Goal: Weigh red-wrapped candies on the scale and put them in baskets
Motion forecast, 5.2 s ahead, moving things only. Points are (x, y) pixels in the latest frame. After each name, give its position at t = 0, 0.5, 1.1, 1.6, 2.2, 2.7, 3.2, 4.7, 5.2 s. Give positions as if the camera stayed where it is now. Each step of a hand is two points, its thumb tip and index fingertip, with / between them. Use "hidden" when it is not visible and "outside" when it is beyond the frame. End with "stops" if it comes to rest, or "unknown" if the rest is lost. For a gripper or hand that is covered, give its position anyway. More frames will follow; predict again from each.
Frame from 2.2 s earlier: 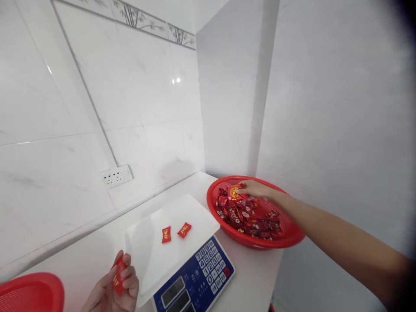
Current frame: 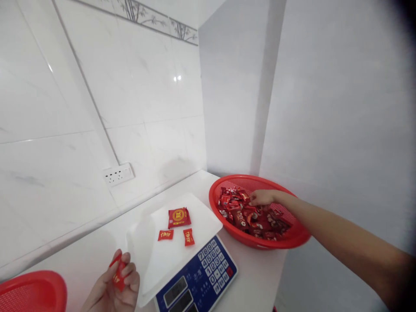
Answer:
red candy with white circle: hidden hidden (246, 200) (202, 221) (144, 258) (151, 259) (176, 238) (179, 241) (179, 241)
left hand: (120, 268)/(118, 254) (117, 270)/(114, 254) (120, 270)/(115, 255) (120, 269)/(117, 256) (114, 270)/(112, 260) (115, 270)/(113, 260) (120, 266)/(116, 257) unknown
right hand: (250, 208)/(255, 205) (249, 207)/(250, 206) (243, 193)/(246, 194) (205, 208)/(208, 209) (186, 241)/(179, 234) (156, 280)/(148, 273) (187, 231)/(177, 220) (247, 214)/(231, 206) (251, 210)/(239, 204)

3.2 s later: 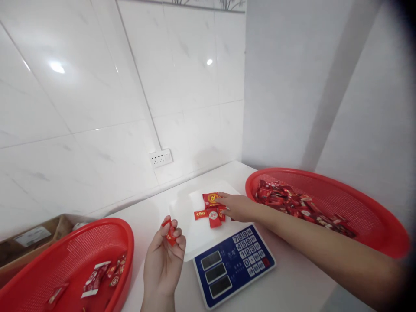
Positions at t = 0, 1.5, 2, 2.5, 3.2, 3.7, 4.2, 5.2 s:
right hand: (223, 213)/(213, 202) (294, 211)/(272, 200) (299, 207)/(282, 199) (311, 220)/(302, 216) (294, 207)/(287, 204) (280, 205)/(284, 207) (275, 200)/(280, 200) (280, 205)/(270, 201)

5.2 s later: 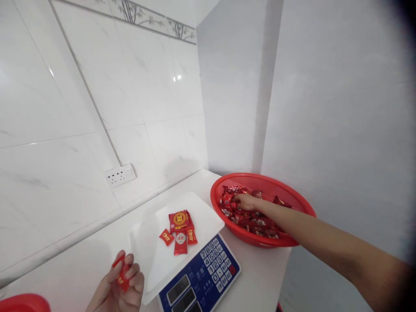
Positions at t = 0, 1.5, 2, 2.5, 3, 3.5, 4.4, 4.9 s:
few small red candies with gold lettering: (122, 273) (121, 277) (120, 276) (120, 276) (118, 278) (118, 282) (112, 273) (116, 268)
dark red wrapped candy: hidden hidden hidden hidden (239, 205) (183, 225) (160, 253) (160, 253)
left hand: (125, 268)/(120, 254) (120, 269)/(118, 259) (124, 269)/(120, 255) (122, 271)/(118, 257) (121, 271)/(116, 258) (119, 272)/(115, 262) (114, 272)/(109, 255) (119, 265)/(115, 249)
right hand: (240, 208)/(232, 206) (217, 196)/(216, 198) (245, 225)/(232, 216) (251, 204)/(243, 203) (245, 209)/(238, 209) (186, 228)/(177, 223) (243, 231)/(237, 221) (241, 232)/(238, 225)

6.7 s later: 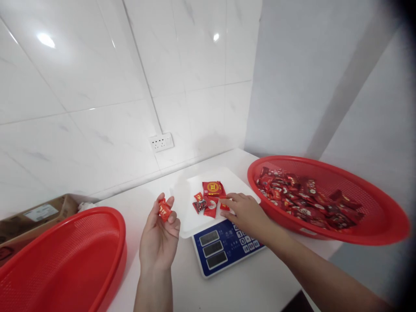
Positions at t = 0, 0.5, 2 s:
small red candy with gold lettering: (225, 205) (230, 193) hidden
red candy with white circle: (211, 207) (211, 207) (223, 205)
dark red wrapped candy: (200, 206) (200, 206) (210, 206)
right hand: (223, 209)/(219, 204) (238, 198)/(230, 198) (223, 212)/(216, 206)

